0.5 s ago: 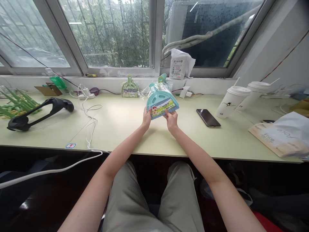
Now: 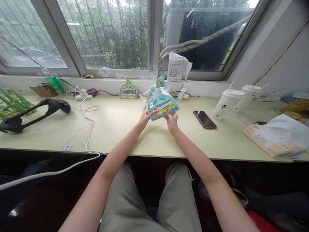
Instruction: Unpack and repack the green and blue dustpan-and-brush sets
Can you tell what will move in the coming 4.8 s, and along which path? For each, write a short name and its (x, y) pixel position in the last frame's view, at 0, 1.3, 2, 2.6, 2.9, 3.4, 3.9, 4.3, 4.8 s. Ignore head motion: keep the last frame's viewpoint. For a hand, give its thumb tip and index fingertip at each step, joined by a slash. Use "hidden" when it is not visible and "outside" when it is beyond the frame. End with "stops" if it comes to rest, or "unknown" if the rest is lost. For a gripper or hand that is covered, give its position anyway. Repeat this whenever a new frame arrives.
blue dustpan-and-brush set in plastic wrap: (162, 105) (159, 108) (162, 106) (151, 112) (156, 107) (167, 103) (155, 107) (147, 108) (148, 107)
left hand: (155, 109)/(148, 104) (154, 114)/(158, 113) (159, 115)/(161, 113) (153, 113)/(157, 108) (157, 112)/(157, 104) (159, 110)/(162, 111) (149, 111)/(149, 109) (142, 109)/(140, 106) (141, 111)/(142, 107)
right hand: (166, 110)/(168, 109) (161, 114)/(163, 112) (164, 113)/(166, 111) (154, 115)/(156, 114) (158, 113)/(160, 112) (169, 109)/(171, 106) (165, 109)/(161, 113) (164, 116)/(163, 115) (166, 114)/(163, 112)

